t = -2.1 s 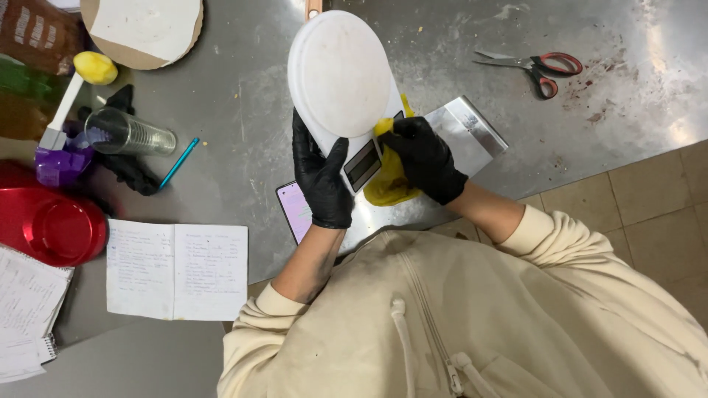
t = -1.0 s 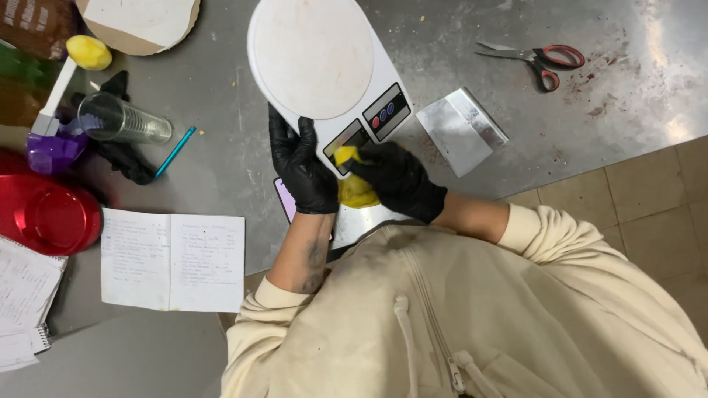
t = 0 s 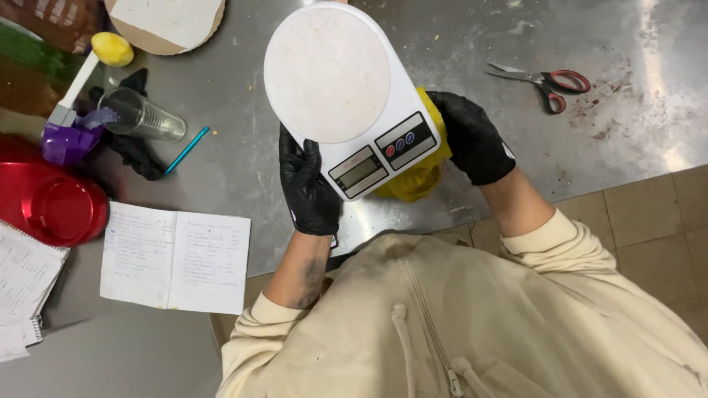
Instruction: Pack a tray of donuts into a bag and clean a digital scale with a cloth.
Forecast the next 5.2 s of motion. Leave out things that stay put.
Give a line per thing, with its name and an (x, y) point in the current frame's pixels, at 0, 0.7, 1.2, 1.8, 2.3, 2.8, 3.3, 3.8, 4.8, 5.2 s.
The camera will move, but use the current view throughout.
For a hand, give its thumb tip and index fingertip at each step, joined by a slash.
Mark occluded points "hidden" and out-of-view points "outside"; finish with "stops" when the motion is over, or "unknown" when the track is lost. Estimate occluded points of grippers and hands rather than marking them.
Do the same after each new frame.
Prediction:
white digital kitchen scale: (346, 99) (354, 108) (359, 113) (358, 122) (359, 140) (337, 120) (345, 133) (347, 124) (349, 134) (352, 150)
yellow cloth: (420, 166) (449, 162) (445, 165) (416, 169) (452, 142) (441, 118) (419, 129) (418, 125) (413, 130) (413, 135)
left hand: (314, 143)/(292, 113) (320, 148)/(294, 118) (331, 146)/(303, 117) (294, 138)/(276, 116) (283, 143)/(287, 118) (296, 140)/(288, 113) (314, 130)/(304, 105) (315, 136)/(298, 108) (322, 144)/(306, 121) (332, 154)/(317, 127)
right hand: (450, 100)/(423, 102) (425, 137)/(427, 128) (419, 116)/(431, 119) (425, 139)/(410, 121) (442, 99)/(439, 91) (445, 88)/(448, 55) (411, 97)/(401, 88) (404, 92)/(412, 83) (406, 107)/(391, 94) (395, 114)/(390, 106)

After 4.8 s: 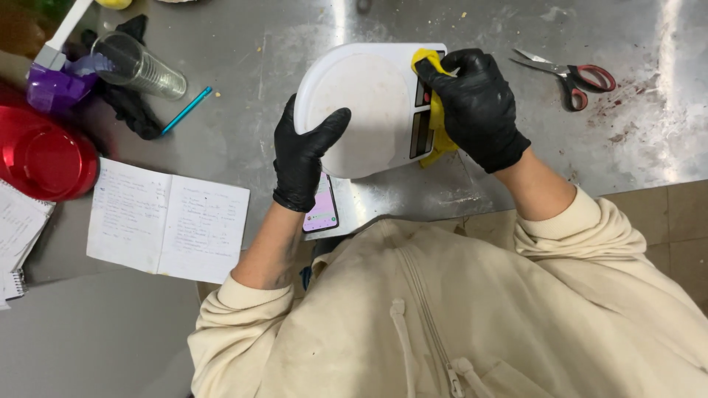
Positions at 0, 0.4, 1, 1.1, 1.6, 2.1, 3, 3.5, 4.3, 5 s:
white digital kitchen scale: (371, 108) (372, 126) (374, 167) (383, 181) (354, 146) (319, 95) (320, 65) (327, 65) (324, 64) (325, 58)
yellow cloth: (438, 111) (437, 117) (413, 111) (381, 115) (419, 114) (422, 125) (412, 121) (392, 123) (400, 121) (372, 135)
left hand: (343, 116)/(325, 89) (352, 127)/(336, 97) (374, 155)/(373, 117) (383, 163)/(386, 122) (322, 126)/(320, 96) (281, 103)/(267, 75) (279, 95)/(270, 73) (269, 97)/(279, 75) (281, 100)/(281, 78) (267, 105)/(286, 83)
right hand: (434, 85)/(420, 69) (420, 92)/(417, 83) (408, 111)/(382, 117) (401, 117)/(370, 129) (435, 127)/(403, 133) (423, 142)/(429, 140) (367, 166)/(347, 148) (398, 112)/(401, 99) (350, 158)/(326, 144) (362, 111)/(363, 110)

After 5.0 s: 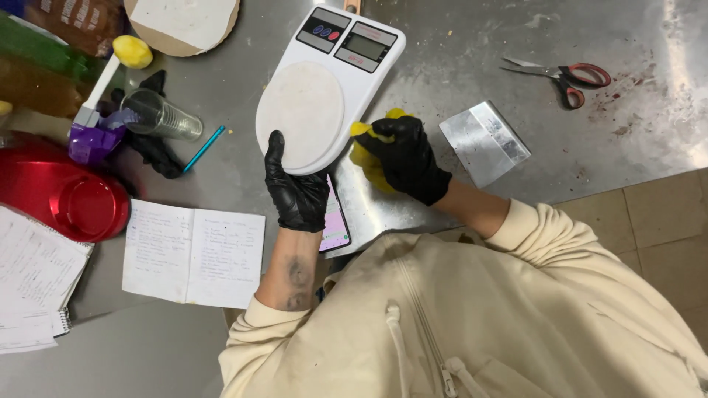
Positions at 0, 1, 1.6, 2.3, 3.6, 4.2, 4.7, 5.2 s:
white digital kitchen scale: (325, 91) (323, 90) (326, 86) (320, 89) (342, 135) (262, 224) (289, 210) (334, 190)
yellow cloth: (374, 155) (386, 123) (381, 123) (400, 113) (429, 145) (405, 139) stops
handwritten notebook: (193, 253) (193, 253) (193, 253) (193, 253) (193, 253) (193, 253) (193, 253) (204, 243)
left hand: (277, 138)/(293, 116) (285, 146)/(295, 123) (289, 146)/(297, 124) (280, 154)/(287, 128) (236, 153)/(240, 128) (167, 255)/(171, 237) (143, 251)/(162, 240) (185, 298)/(190, 295)
right hand: (362, 134)/(364, 133) (397, 74)/(400, 71) (385, 102)/(382, 99) (408, 65)/(403, 53) (443, 142)/(428, 142) (387, 138)/(374, 130) (241, 229)/(250, 221) (286, 221)/(295, 202)

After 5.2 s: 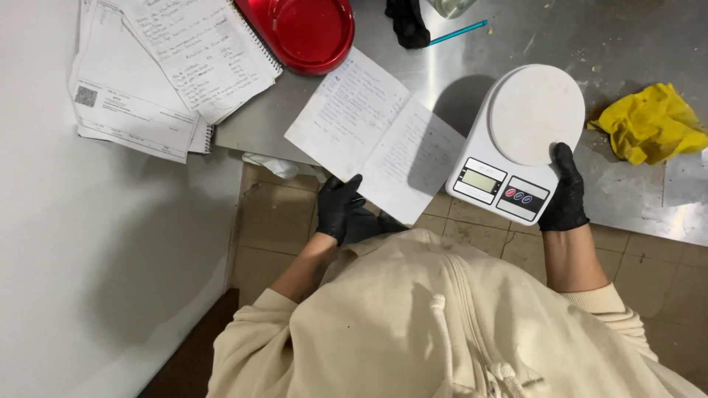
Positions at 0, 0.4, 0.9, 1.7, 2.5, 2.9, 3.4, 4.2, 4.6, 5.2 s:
white digital kitchen scale: (520, 144) (528, 149) (470, 137) (218, 57) (165, 59) (141, 59) (150, 65) (150, 65) (150, 65) (113, 55)
handwritten notebook: (376, 135) (329, 138) (227, 131) (178, 53) hidden hidden hidden hidden hidden hidden
turquoise pen: (458, 32) (458, 32) (458, 32) (458, 32) (458, 32) (458, 32) (462, 34) (313, 104) (218, 57) (203, 0)
white pen: hidden hidden hidden hidden outside outside outside (84, 16) (76, 79) (206, 109)
left hand: (360, 182)/(358, 181) (328, 214)/(330, 210) (164, 203)/(164, 185) (167, 104)/(168, 89) (119, 55)/(111, 32) (103, 58)/(60, 15) outside (91, 24)/(80, 14) (86, 91)/(69, 70) (195, 112)/(188, 105)
right hand: (559, 149)/(541, 136) (574, 159)/(551, 142) (511, 137)/(491, 124) (223, 43)/(235, 44) (186, 64)/(215, 77) (209, 83)/(212, 69) (453, 52)/(457, 36) (316, 101)/(307, 102) (213, 54)/(209, 57) (200, 14)/(212, 23)

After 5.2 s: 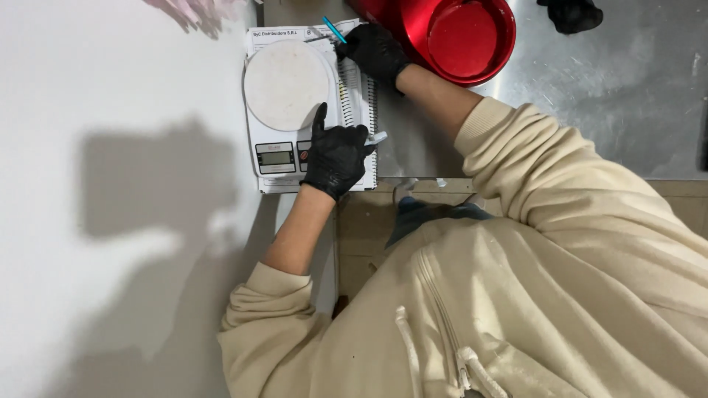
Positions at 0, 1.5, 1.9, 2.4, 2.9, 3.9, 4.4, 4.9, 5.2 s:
turquoise pen: (336, 32) (353, 101) stops
white pen: (374, 139) (343, 78) (343, 100) stops
purple wrapper: outside outside outside outside (634, 77) (589, 98) (528, 130) (487, 158) (465, 176)
loose black gloves: (572, 14) (572, 14) (572, 14) (572, 14) (572, 14) (572, 14) outside outside outside
left hand: (373, 145)/(365, 140) (354, 114)/(347, 94) (395, 164)/(400, 151) (468, 147)/(471, 119) (561, 116)/(539, 65) (553, 108)/(533, 86) (502, 141)/(481, 117) (469, 158)/(450, 133) (451, 176)/(432, 152)
right hand: (337, 47)/(345, 51) (387, 106)/(374, 96) outside (567, 12)/outside (598, 127)/(604, 88) (597, 57)/(618, 15) outside outside outside

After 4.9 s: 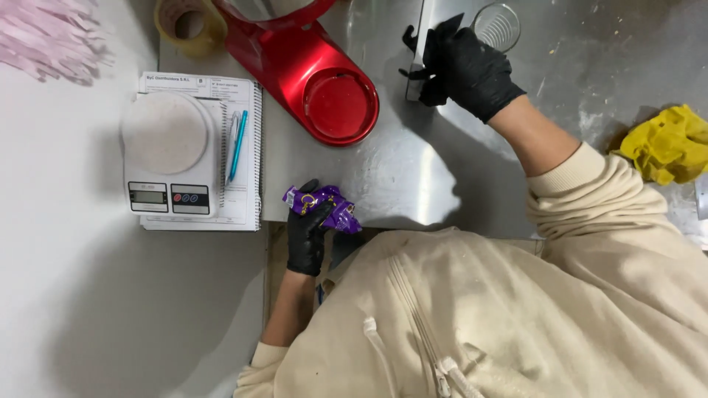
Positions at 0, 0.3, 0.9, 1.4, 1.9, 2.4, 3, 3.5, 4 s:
purple wrapper: (322, 208) (309, 219) (299, 226) (304, 222) (365, 196) (466, 242) (636, 383) outside outside
loose black gloves: (434, 64) (425, 67) (340, 58) (330, 104) (330, 104) (330, 104) hidden hidden hidden
white spatula: (420, 50) (420, 50) (409, 67) (399, 82) (490, 89) (655, 395) outside outside outside
left hand: (326, 204)/(315, 179) (313, 218)/(301, 194) (302, 228)/(291, 201) (304, 225)/(293, 197) (366, 197)/(362, 169) (467, 242)/(478, 221) (645, 387)/(651, 371) outside outside
right hand: (423, 79)/(428, 40) (411, 71)/(428, 31) (348, 78)/(334, 54) (407, 79)/(402, 59) (489, 125)/(498, 100) outside/(674, 397) outside outside outside

